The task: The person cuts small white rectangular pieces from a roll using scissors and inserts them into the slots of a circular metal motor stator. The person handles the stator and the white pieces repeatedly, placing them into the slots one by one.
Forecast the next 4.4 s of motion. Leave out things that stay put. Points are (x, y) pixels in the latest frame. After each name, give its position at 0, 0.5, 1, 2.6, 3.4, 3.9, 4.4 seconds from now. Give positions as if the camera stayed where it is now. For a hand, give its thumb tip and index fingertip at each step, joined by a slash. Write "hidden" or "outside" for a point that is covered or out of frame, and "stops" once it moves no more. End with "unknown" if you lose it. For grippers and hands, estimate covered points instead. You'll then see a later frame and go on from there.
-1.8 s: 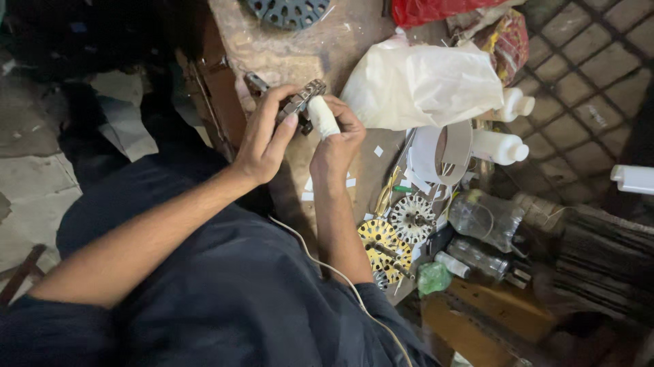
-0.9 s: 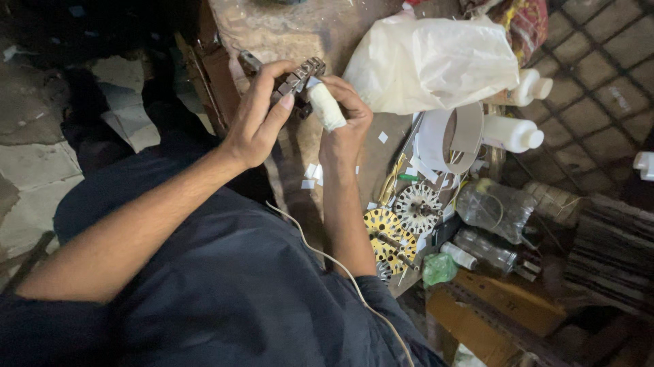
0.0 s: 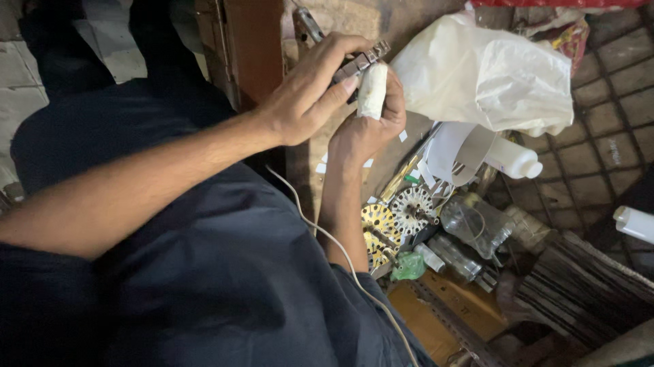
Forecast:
dark slotted metal stator with shaft: (356, 65) (365, 73) (359, 81) hidden (391, 94) stops
left hand: (352, 83)/(365, 46) (347, 85)/(361, 47) (355, 96)/(356, 36) unknown
right hand: (367, 78)/(376, 65) (347, 117)/(394, 90) (406, 95)/(421, 60) (502, 302)/(516, 270) outside (505, 345)/(497, 316) (381, 212)/(391, 193)

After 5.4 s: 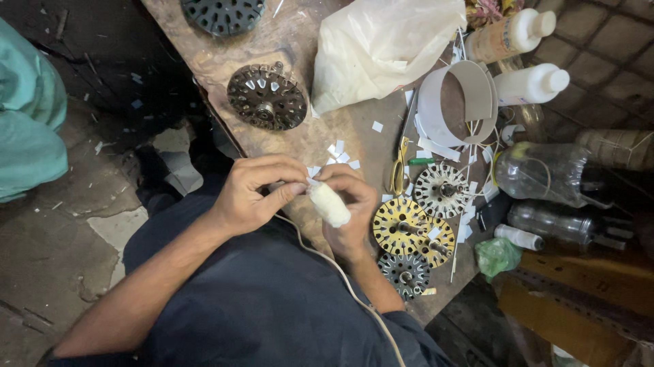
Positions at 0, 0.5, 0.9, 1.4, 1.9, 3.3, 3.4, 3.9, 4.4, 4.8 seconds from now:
dark slotted metal stator with shaft: (267, 97) (267, 97) (267, 97) (264, 115) (261, 111) (275, 121) (276, 118) (275, 121) (279, 122) (286, 135)
small white insulation piece: (312, 183) (304, 171) (297, 123) hidden hidden hidden hidden hidden hidden hidden
small white insulation piece: hidden hidden hidden hidden hidden (335, 156) (335, 156) (331, 154) (322, 143) (303, 136)
left hand: (301, 188)/(305, 182) (297, 177)/(296, 164) (282, 104)/(289, 97) (273, 108)/(272, 99) (273, 103)/(272, 92) (280, 118)/(264, 95) (281, 117)/(263, 96) (283, 115)/(263, 92) (285, 115)/(270, 92) (304, 134)/(304, 125)
right hand: (315, 199)/(319, 189) (316, 183)/(315, 175) (306, 136)/(308, 131) (315, 117)/(309, 113) (317, 107)/(312, 101) (360, 143)/(363, 125) (360, 150)/(363, 136) (333, 160)/(337, 146) (318, 154)/(337, 128) (310, 141)/(315, 125)

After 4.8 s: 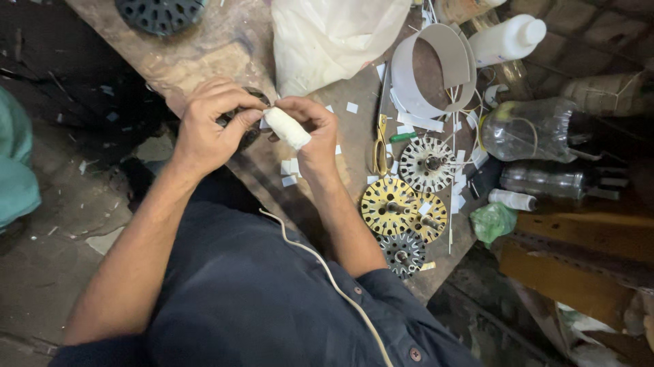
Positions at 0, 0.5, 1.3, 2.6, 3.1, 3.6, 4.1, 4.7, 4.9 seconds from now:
dark slotted metal stator with shaft: (243, 115) (236, 112) (258, 122) (223, 92) (226, 100) (231, 103) (242, 99) stops
small white insulation piece: (267, 115) (270, 111) (298, 100) hidden (231, 97) hidden hidden hidden hidden
left hand: (265, 113)/(263, 103) (258, 114)/(258, 106) (290, 110)/(294, 99) (218, 84)/(219, 74) (219, 85)/(220, 77) (231, 93)/(218, 72) (241, 96)/(217, 66) (244, 95)/(222, 63) (246, 91)/(225, 60)
right hand: (277, 120)/(280, 103) (282, 122)/(277, 105) (303, 113)/(304, 102) (247, 98)/(247, 92) (228, 141)/(264, 96) (255, 136)/(285, 91) (348, 136)/(352, 119) (321, 136)/(326, 127) (306, 130)/(313, 116)

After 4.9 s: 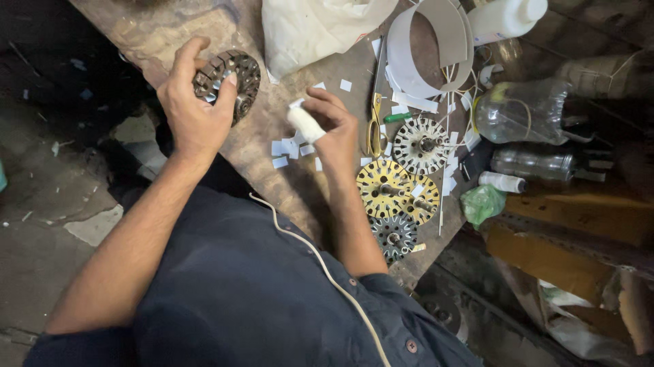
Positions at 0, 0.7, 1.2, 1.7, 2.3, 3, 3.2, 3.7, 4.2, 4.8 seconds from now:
dark slotted metal stator with shaft: (227, 86) (226, 90) (220, 94) (214, 80) (214, 75) (222, 87) (223, 87) (228, 91) (243, 113) (250, 110)
small white insulation piece: (296, 104) (237, 75) (239, 69) (232, 75) (228, 77) (223, 83) hidden hidden hidden hidden
left hand: (231, 79)/(207, 46) (213, 76)/(228, 69) (210, 78)/(224, 68) (208, 76)/(212, 43) (203, 77)/(208, 46) (207, 84)/(205, 48) (215, 86)/(201, 50) (232, 89)/(193, 50) (253, 111)/(221, 78) (269, 113)/(271, 94)
right hand: (296, 120)/(303, 105) (239, 97)/(243, 80) (240, 91)/(245, 76) (242, 91)/(243, 82) (233, 102)/(238, 80) (227, 132)/(264, 78) (233, 130)/(267, 75) (272, 86)/(277, 50) (295, 69)/(268, 55) (326, 84)/(296, 77)

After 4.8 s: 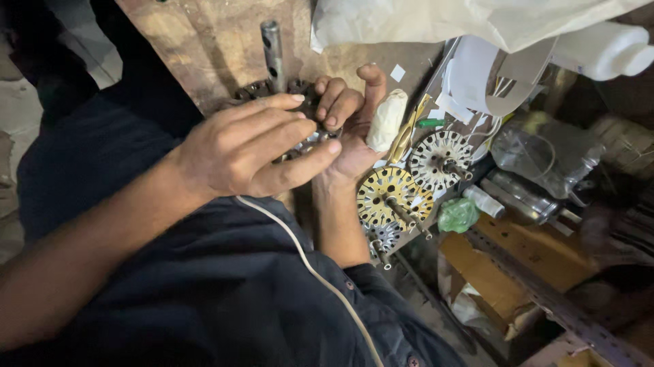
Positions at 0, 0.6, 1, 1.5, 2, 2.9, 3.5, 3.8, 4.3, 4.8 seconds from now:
dark slotted metal stator with shaft: (286, 120) (277, 78) (271, 49) (267, 56) (276, 60) (270, 41) (272, 33) (277, 32) (287, 61) (289, 71)
small white insulation piece: hidden hidden hidden hidden (320, 78) hidden hidden hidden (284, 91) (329, 68)
right hand: (396, 105)/(357, 74) (350, 133)/(364, 118) (352, 141)/(358, 113) (356, 130)/(361, 108) (310, 110)/(327, 88) (292, 59)/(295, 51) (289, 55)/(294, 45) (272, 93)/(289, 64) (334, 71)/(342, 45) (331, 89)/(332, 75)

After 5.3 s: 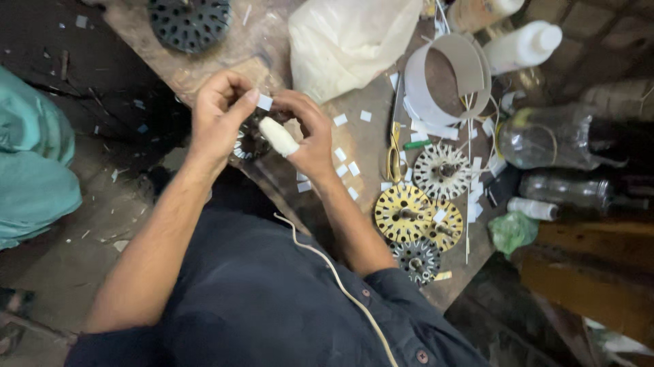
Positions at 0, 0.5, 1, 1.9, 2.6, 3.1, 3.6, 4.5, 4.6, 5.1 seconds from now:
dark slotted metal stator with shaft: (248, 133) (248, 133) (248, 133) (249, 129) (250, 128) (253, 126) (247, 126) (283, 170) stops
small white insulation piece: (264, 102) (270, 91) (263, 92) (267, 100) (259, 109) (253, 115) hidden hidden hidden hidden
left hand: (256, 94)/(250, 91) (262, 96)/(261, 90) (257, 94)/(263, 87) (254, 86)/(254, 72) (251, 85)/(257, 54) (249, 87)/(258, 56) (239, 91)/(235, 58) (291, 181)/(299, 177) (292, 179)/(300, 174) (291, 180)/(294, 159)
right hand: (267, 125)/(275, 102) (273, 105)/(276, 89) (264, 113)/(267, 90) (284, 117)/(277, 107) (256, 121)/(261, 114) (259, 138)/(273, 108) (252, 147)/(281, 99) (333, 131)/(316, 128) (332, 130)/(316, 127) (326, 126)/(309, 124)

